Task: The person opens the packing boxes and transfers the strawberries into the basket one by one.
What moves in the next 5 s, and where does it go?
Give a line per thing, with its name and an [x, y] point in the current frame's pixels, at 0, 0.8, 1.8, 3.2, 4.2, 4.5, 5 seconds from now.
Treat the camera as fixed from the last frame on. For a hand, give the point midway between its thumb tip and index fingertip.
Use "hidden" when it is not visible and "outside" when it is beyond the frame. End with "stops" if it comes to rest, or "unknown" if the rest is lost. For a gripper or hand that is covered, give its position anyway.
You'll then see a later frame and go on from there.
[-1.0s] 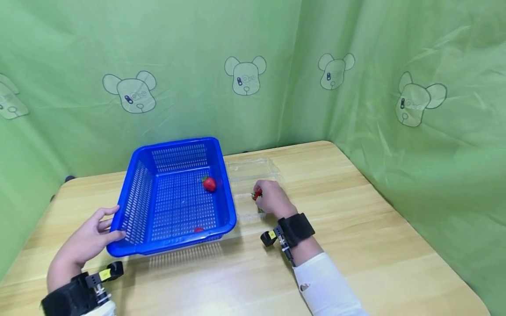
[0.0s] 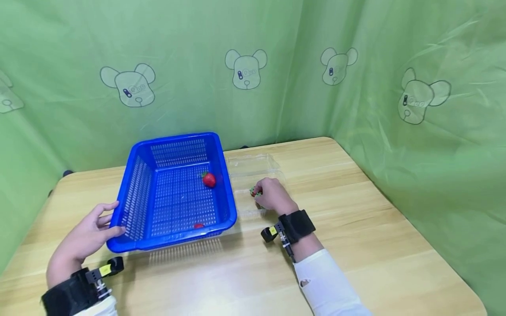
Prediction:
red strawberry with green leaves: [255, 191] [255, 193] [255, 190] [250, 185] [244, 185] [242, 185] [237, 189]
right hand: [268, 197] [268, 187] [267, 182] [263, 177] [257, 178] [255, 180] [250, 182]

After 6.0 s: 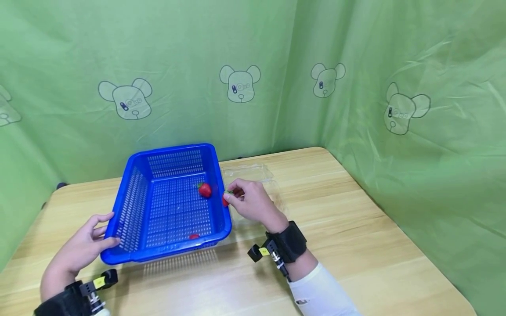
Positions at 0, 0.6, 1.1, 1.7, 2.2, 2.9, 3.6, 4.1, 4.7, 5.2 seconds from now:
red strawberry with green leaves: [226, 200] [222, 202] [219, 203] [211, 229] stops
right hand: [239, 194] [234, 197] [230, 200] [231, 201] [233, 199] [244, 191] [254, 193] [256, 201] [257, 207] [259, 207]

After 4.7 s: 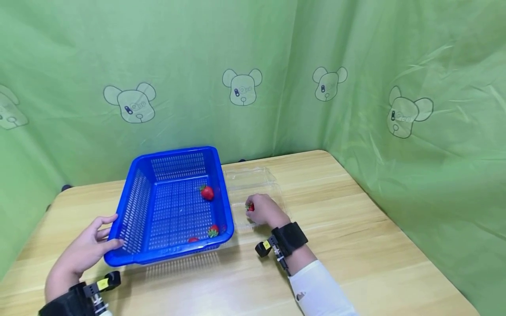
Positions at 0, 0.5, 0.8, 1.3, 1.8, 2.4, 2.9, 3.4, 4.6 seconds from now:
red strawberry with green leaves: [251, 207] [250, 207] [251, 206] [251, 203] [249, 201] [248, 198] [247, 197] [246, 197] [243, 197]
right hand: [259, 209] [261, 209] [260, 207] [258, 204] [256, 201] [255, 198] [253, 197] [252, 197] [248, 198]

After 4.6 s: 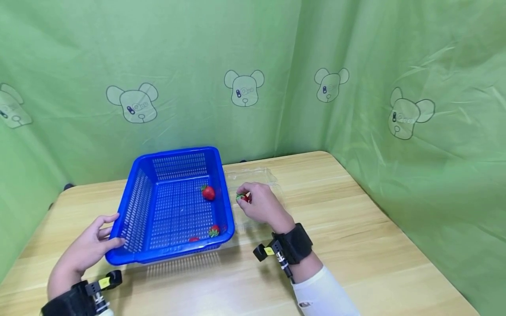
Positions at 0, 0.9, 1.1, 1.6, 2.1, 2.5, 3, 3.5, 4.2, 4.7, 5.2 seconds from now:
red strawberry with green leaves: [244, 197] [241, 199] [240, 200] [239, 200] [237, 200] [235, 202] [230, 205] [225, 207] [206, 212] stops
right hand: [250, 198] [247, 199] [246, 200] [244, 200] [243, 200] [242, 201] [237, 204] [232, 206] [215, 214] stops

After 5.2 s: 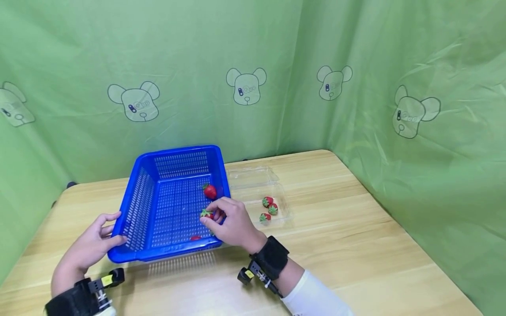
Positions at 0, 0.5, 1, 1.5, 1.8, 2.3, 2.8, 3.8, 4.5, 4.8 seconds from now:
right hand: [218, 216] [222, 215] [224, 214] [235, 198] [249, 188] [266, 197] [273, 202] [279, 206] [273, 206] [272, 203]

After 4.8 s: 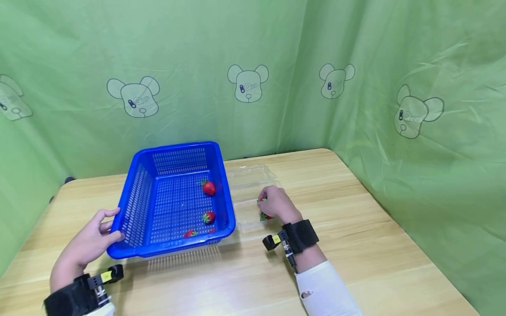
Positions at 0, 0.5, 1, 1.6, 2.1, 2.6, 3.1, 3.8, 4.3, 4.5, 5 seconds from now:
red strawberry with green leaves: [263, 199] [262, 197] [262, 194] [259, 194] [258, 192] [257, 191] [254, 192] [250, 192] [244, 194] [243, 194] [238, 196]
right hand: [271, 202] [269, 199] [267, 197] [264, 196] [263, 195] [261, 193] [259, 193] [256, 193] [250, 194] [249, 194] [245, 196]

